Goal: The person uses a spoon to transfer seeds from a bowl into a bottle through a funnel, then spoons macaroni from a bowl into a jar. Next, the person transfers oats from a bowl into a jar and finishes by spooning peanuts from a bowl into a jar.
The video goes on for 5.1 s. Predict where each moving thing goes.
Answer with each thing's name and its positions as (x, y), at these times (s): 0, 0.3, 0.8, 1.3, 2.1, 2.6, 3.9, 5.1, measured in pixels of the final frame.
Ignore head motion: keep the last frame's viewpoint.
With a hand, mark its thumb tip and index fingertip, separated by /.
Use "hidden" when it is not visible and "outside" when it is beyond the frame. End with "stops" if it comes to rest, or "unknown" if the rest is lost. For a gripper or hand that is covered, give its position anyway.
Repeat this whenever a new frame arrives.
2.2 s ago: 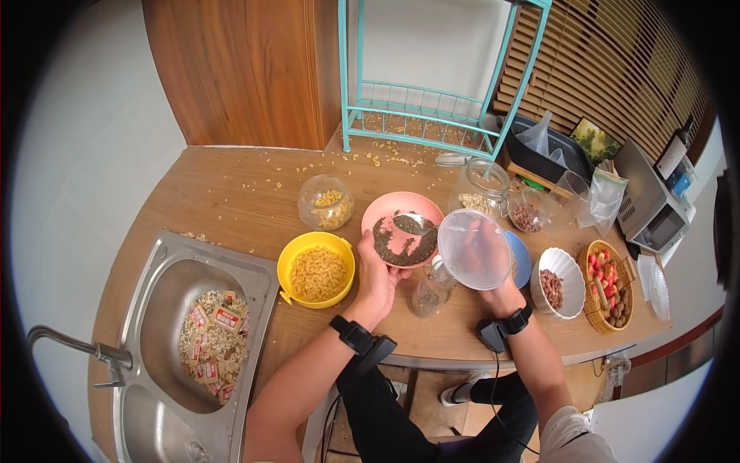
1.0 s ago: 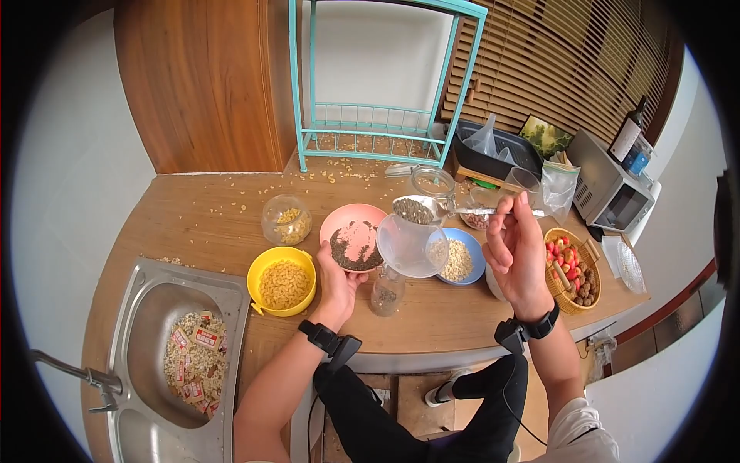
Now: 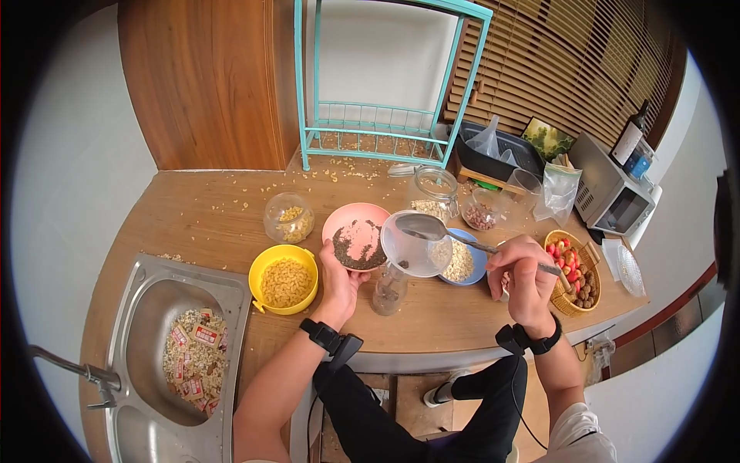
metal spoon: (460, 238) (464, 196) (396, 210) (392, 223) (380, 223) (373, 244) (377, 237) (457, 190)
right hand: (530, 260)/(497, 258) (540, 209)/(508, 212) (446, 200)/(424, 213) (431, 217)/(423, 228) (422, 223)/(404, 227) (417, 226)/(402, 236) (422, 221)/(409, 231) (516, 175)/(496, 185)

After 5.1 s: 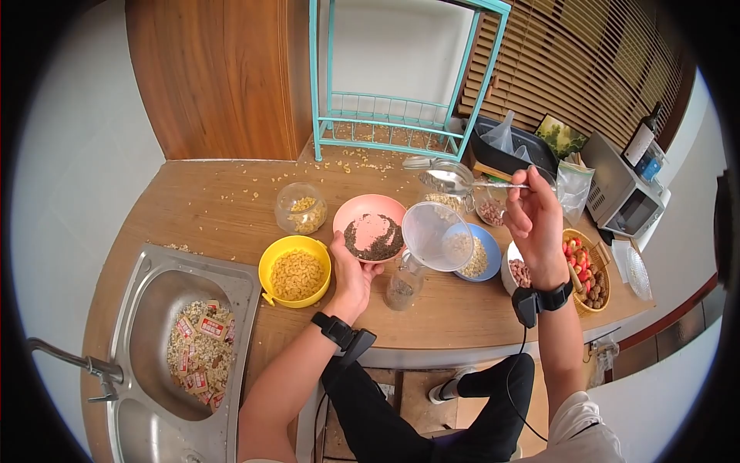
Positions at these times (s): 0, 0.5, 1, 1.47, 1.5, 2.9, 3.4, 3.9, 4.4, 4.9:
metal spoon: (478, 183) (486, 212) (492, 228) (480, 181) (471, 181) (393, 219) (394, 226) (395, 240) stops
right hand: (537, 170)/(517, 179) (558, 199)/(534, 211) (566, 234)/(533, 244) (542, 189)/(517, 192) (532, 186)/(507, 190) (442, 213)/(424, 221) (444, 213)/(425, 227) (455, 206)/(433, 224) (456, 205)/(434, 223) (450, 209)/(428, 226)

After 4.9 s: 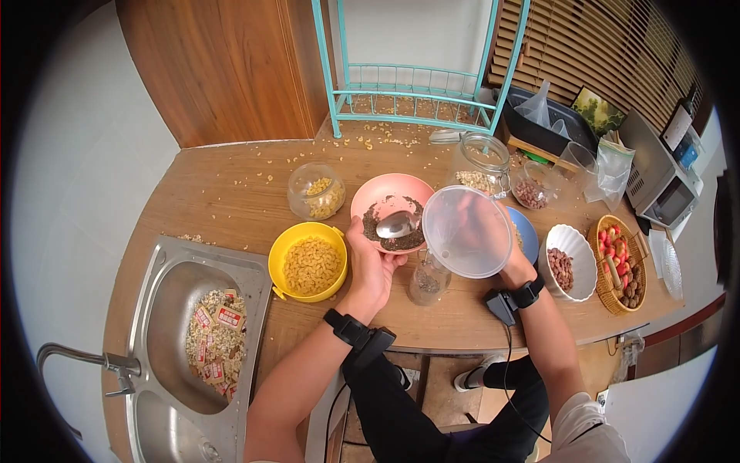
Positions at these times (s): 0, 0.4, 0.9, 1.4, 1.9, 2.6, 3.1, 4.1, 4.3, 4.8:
metal spoon: (416, 221) (419, 203) (417, 214) (420, 204) (418, 217) (415, 218) (420, 207) (526, 169) (527, 189) (535, 212)
right hand: (484, 192)/(457, 211) (484, 187)/(457, 206) (486, 190)/(459, 209) (486, 187)/(459, 205) (482, 190)/(459, 209) (480, 190)/(457, 208) (489, 175)/(468, 195) (609, 148)/(585, 166) (616, 167)/(587, 188) (633, 213)/(588, 222)

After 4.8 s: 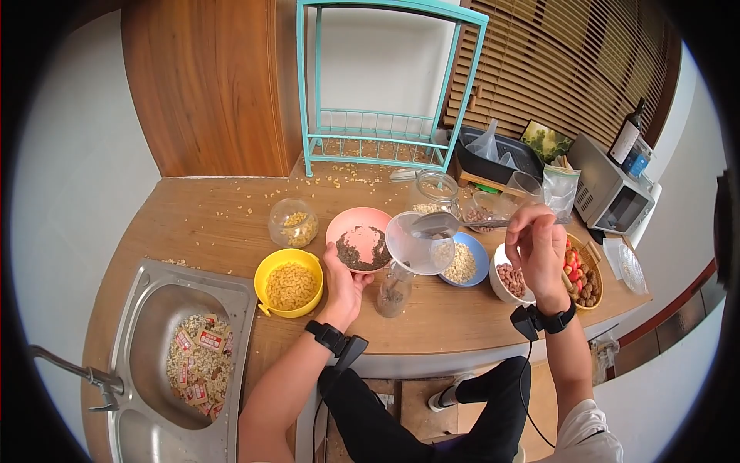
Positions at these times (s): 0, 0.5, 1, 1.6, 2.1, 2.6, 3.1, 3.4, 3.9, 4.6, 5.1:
metal spoon: (469, 225) (463, 188) (408, 214) (391, 248) (380, 250) (376, 250) (375, 247) (376, 247) (378, 245) (379, 242) (385, 229)
right hand: (548, 214)/(514, 227) (530, 188)/(500, 191) (434, 203)/(425, 218) (435, 205)/(424, 230) (423, 222)/(408, 230) (417, 228)/(404, 235) (422, 223)/(406, 231) (425, 223)/(408, 232) (429, 222)/(419, 239) (429, 222)/(418, 239) (441, 210)/(426, 218)

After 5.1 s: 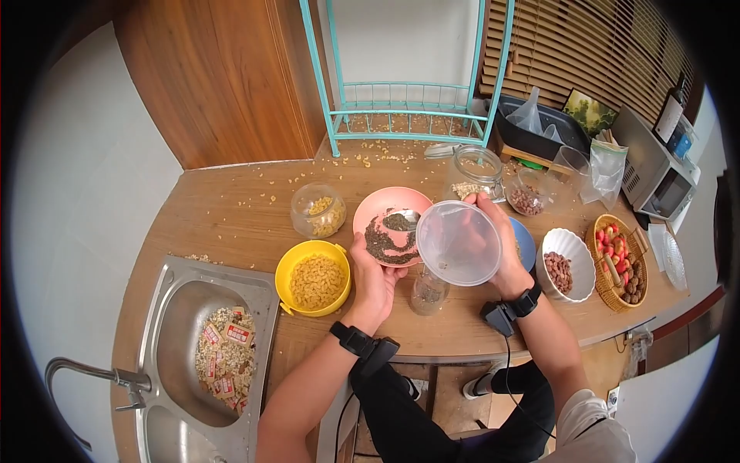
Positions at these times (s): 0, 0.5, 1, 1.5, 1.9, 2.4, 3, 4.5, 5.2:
metal spoon: (419, 216) (447, 192) (497, 171) (515, 207) (517, 211) (515, 228) (446, 193) (409, 231) (411, 223)
right hand: (484, 194)/(466, 203) (512, 171)/(493, 180) (572, 152)/(553, 159) (602, 179)/(577, 193) (606, 191)/(573, 202) (611, 241)/(573, 236) (505, 187)/(482, 191) (465, 216)/(442, 222) (472, 211)/(450, 225)

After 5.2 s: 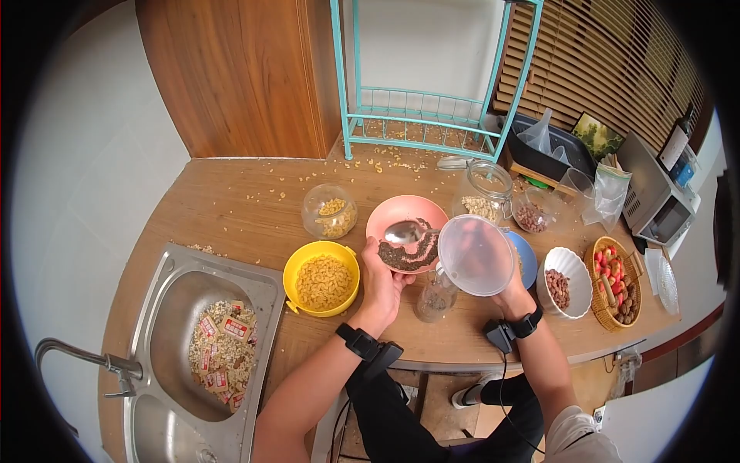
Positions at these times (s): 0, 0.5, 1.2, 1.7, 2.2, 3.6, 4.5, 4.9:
metal spoon: (424, 231) (435, 238) (439, 218) (438, 214) (434, 226) (442, 247) (425, 244) (419, 253)
right hand: (484, 225)/(462, 237) (500, 225)/(476, 239) (480, 238)/(471, 236) (482, 237)/(470, 242) (484, 237)/(469, 247) (502, 229)/(484, 244) (478, 238)/(462, 254) (474, 241)/(458, 252)

